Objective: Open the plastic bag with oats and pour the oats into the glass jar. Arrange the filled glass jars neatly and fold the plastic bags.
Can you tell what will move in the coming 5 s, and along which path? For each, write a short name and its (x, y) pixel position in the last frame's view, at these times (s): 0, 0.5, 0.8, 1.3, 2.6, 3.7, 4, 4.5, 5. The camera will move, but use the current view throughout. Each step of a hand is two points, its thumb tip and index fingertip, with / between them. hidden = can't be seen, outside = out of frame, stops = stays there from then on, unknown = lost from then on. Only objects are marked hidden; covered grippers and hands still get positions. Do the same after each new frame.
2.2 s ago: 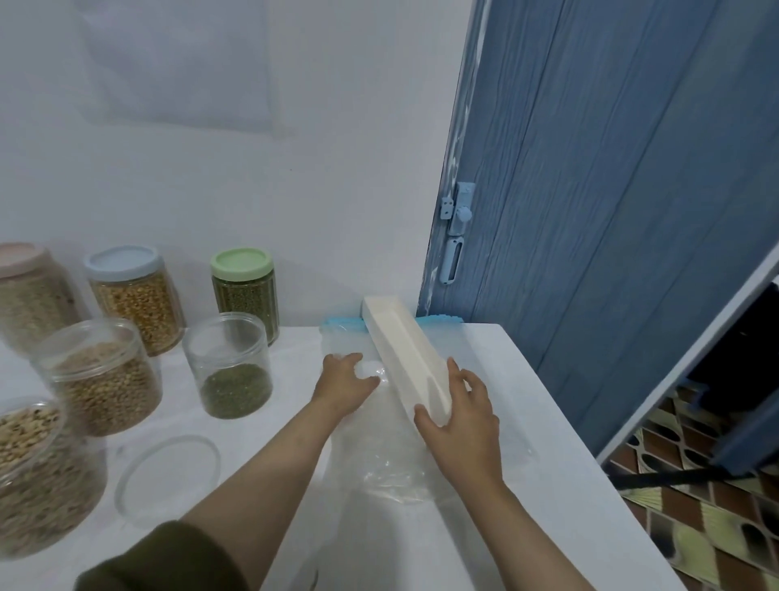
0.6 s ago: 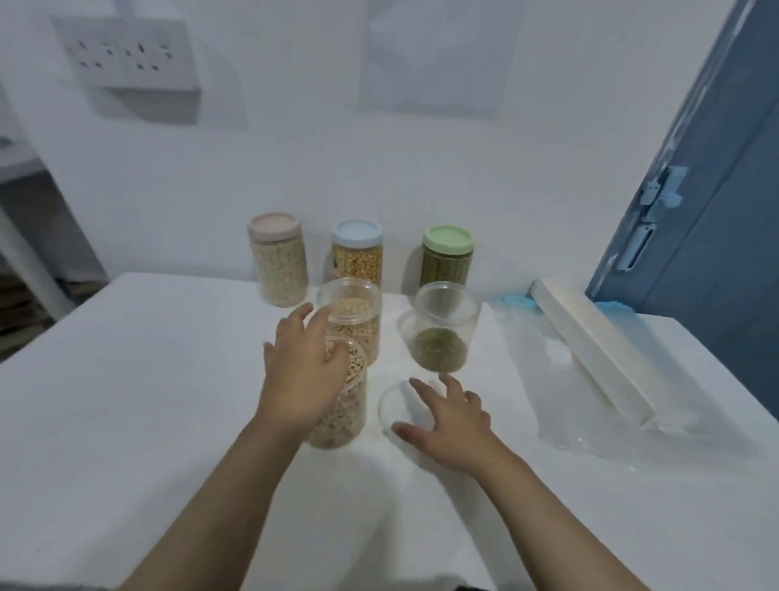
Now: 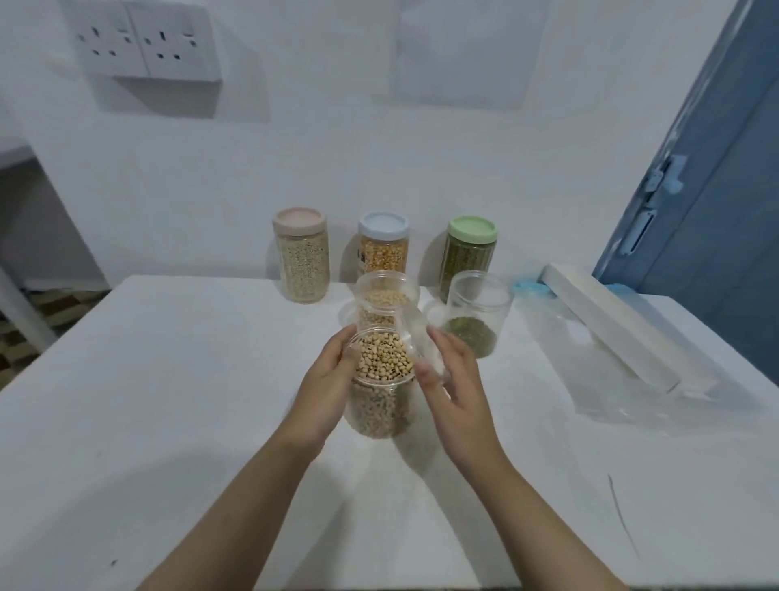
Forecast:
clear round lid: (421, 345) (381, 350) (380, 351) (381, 353) (382, 353) (289, 280) stops
clear jar full of pale beans: (382, 386) (381, 385) (380, 384) (381, 384) (381, 384) (294, 311) stops
blue-lidded jar of corn: (383, 249) (383, 249) (383, 249) (383, 249) (383, 249) (383, 249) (383, 249) (374, 252) (355, 246)
left hand: (357, 343)/(361, 321) (355, 353)/(352, 329) (369, 363)/(350, 347) (346, 345)/(355, 327) (352, 346)/(348, 317) (267, 274)/(275, 263) (294, 254)/(289, 222) (318, 249)/(319, 215) (328, 245)/(325, 211)
right hand: (418, 362)/(426, 325) (412, 344)/(414, 322) (414, 334)/(398, 325) (408, 350)/(405, 338) (401, 348)/(402, 332) (307, 278)/(317, 269) (325, 253)/(343, 224) (364, 256)/(371, 219) (347, 250)/(352, 214)

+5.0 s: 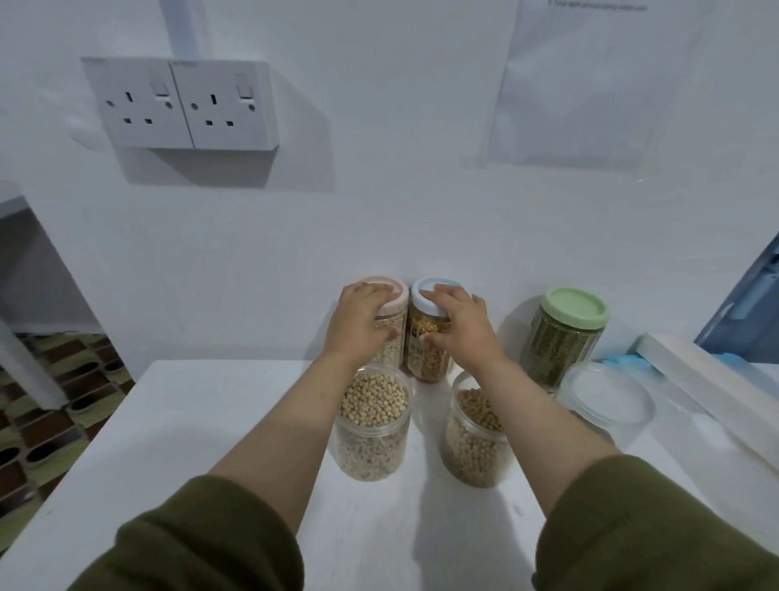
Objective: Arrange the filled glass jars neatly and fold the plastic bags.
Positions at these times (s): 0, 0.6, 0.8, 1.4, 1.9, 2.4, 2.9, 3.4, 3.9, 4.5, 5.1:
long white cardboard box: (721, 394) (721, 394) (721, 394) (721, 394) (721, 394) (721, 394) (721, 394) (721, 394) (721, 394) (721, 394) (751, 417)
clear zip bags with blue seals: (712, 445) (712, 445) (712, 445) (712, 445) (712, 445) (712, 445) (712, 445) (712, 445) (712, 445) (712, 445) (670, 450)
clear round lid: (372, 397) (372, 397) (372, 397) (372, 397) (372, 397) (377, 399) (378, 372) stops
clear jar full of pale beans: (371, 426) (371, 426) (371, 426) (371, 426) (371, 426) (375, 426) (378, 399) stops
clear jar of tan beans: (480, 433) (480, 433) (480, 433) (480, 433) (480, 433) (486, 430) (443, 397) (453, 394) (447, 391) (440, 394) (440, 394)
clear jar with a little green grain: (601, 411) (601, 411) (601, 411) (601, 411) (601, 411) (601, 411) (601, 411) (601, 411) (514, 395) (506, 392) (506, 392)
green-lidded jar of mung beans: (562, 338) (562, 338) (566, 338) (524, 330) (492, 327) (497, 322) stops
left hand: (398, 330)/(392, 288) (456, 319)/(457, 278) (457, 330)/(463, 291) (457, 329)/(461, 291) (457, 328)/(463, 288) (417, 412)/(401, 392) (412, 386)/(402, 364) (479, 399)/(477, 364) (466, 401)/(466, 369) (649, 477)/(650, 428) outside/(711, 453)
right hand: (422, 336)/(424, 290) (499, 326)/(510, 275) (539, 338)/(547, 287) (525, 336)/(527, 295) (491, 332)/(488, 291) (460, 424)/(455, 393) (417, 394)/(418, 368) (536, 422)/(559, 370) (517, 414)/(505, 373) (691, 469)/(698, 414) outside

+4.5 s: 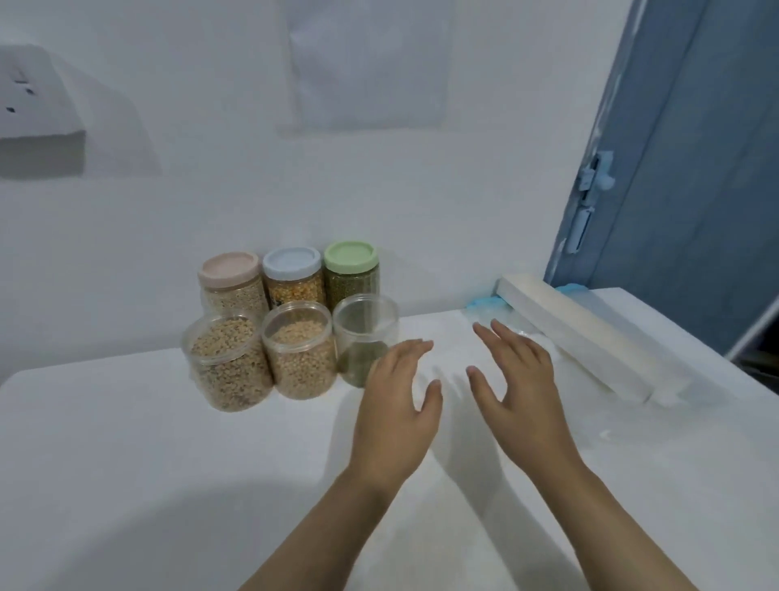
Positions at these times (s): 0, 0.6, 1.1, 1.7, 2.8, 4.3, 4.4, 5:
long white cardboard box: (584, 336) (579, 330) (647, 307) (682, 350) stops
clear zip bags with blue seals: (578, 372) (549, 375) (545, 383) (507, 404) (508, 396) (497, 397) (497, 398) (503, 399)
left hand: (434, 377)/(434, 338) (612, 379)/(531, 361) (564, 424)/(547, 380) (567, 465)/(528, 414) (509, 409)/(458, 385) (545, 402)/(513, 367) (543, 404)/(510, 369) (557, 468)/(537, 417)
right hand: (468, 366)/(475, 321) (639, 382)/(642, 340) (701, 367)/(722, 316) (636, 437)/(605, 398) (668, 431)/(679, 350) (553, 400)/(536, 364) (552, 402)/(535, 366) (558, 389)/(532, 369)

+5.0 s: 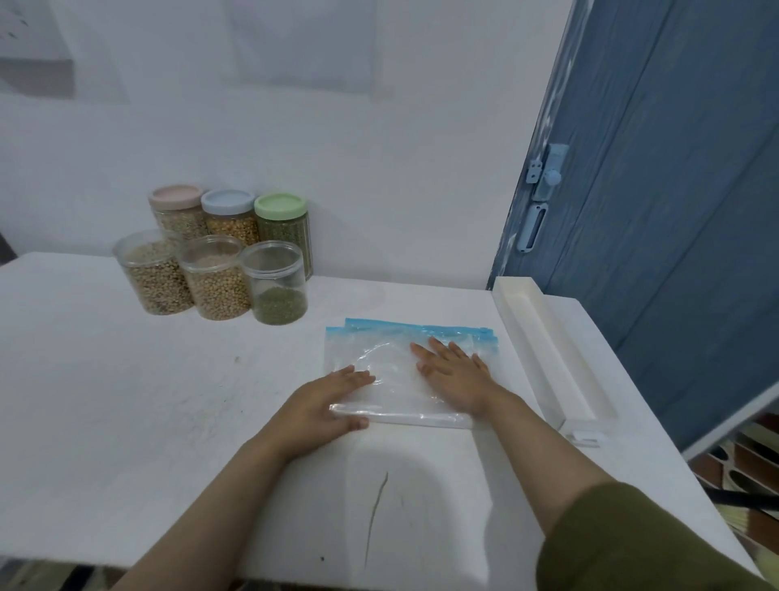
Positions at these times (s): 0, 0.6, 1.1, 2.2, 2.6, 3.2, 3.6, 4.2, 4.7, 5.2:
long white cardboard box: (550, 356) (550, 356) (550, 356) (550, 356) (550, 356) (550, 356) (550, 356) (454, 328) (413, 338) (416, 354)
clear zip bags with blue seals: (409, 374) (411, 363) (409, 363) (405, 391) (403, 394) (415, 398) (421, 398) (422, 397) (421, 397) (416, 415)
left hand: (371, 423)/(374, 375) (365, 377)/(363, 350) (342, 384)/(345, 352) (327, 360)/(311, 332) (338, 366)/(330, 322) (402, 374)/(397, 352) (399, 378)/(392, 375) (399, 378)/(393, 370) (399, 379)/(393, 371) (388, 373)/(383, 348)
right hand: (422, 363)/(414, 342) (450, 425)/(461, 354) (469, 400)/(481, 360) (479, 382)/(479, 369) (433, 379)/(428, 359) (440, 382)/(437, 356) (497, 334)/(527, 319) (491, 338)/(489, 328) (455, 351)/(442, 352) (439, 395)/(447, 377)

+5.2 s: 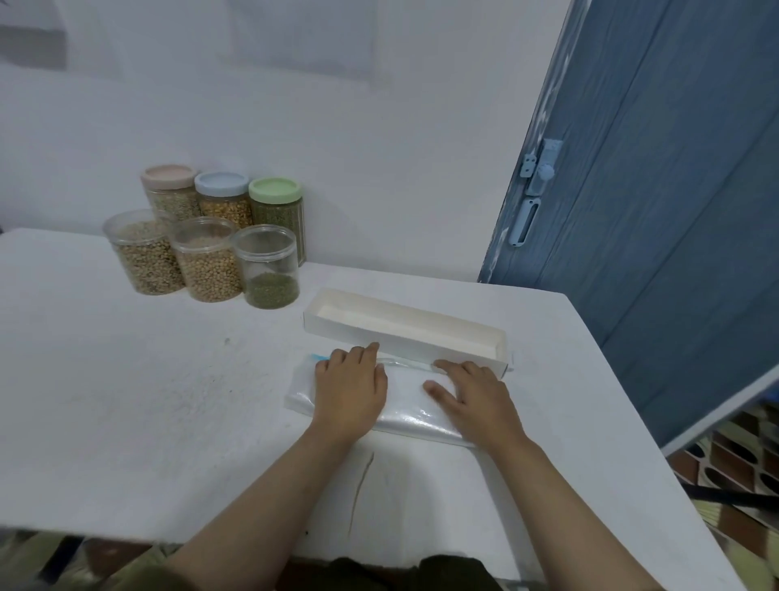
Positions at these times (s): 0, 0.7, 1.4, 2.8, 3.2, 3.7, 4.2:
clear zip bags with blue seals: (403, 400) (403, 411) (408, 320) (406, 324) stops
left hand: (377, 358)/(373, 334) (373, 374)/(371, 368) (388, 322)/(389, 299) (390, 322)/(385, 310) (382, 338)/(374, 312) (379, 348)/(362, 320) (365, 347)/(350, 319)
right hand: (427, 380)/(435, 364) (420, 422)/(441, 403) (437, 334)/(452, 326) (419, 324)/(423, 324) (422, 324)/(427, 327) (414, 363)/(431, 329) (426, 357)/(449, 328)

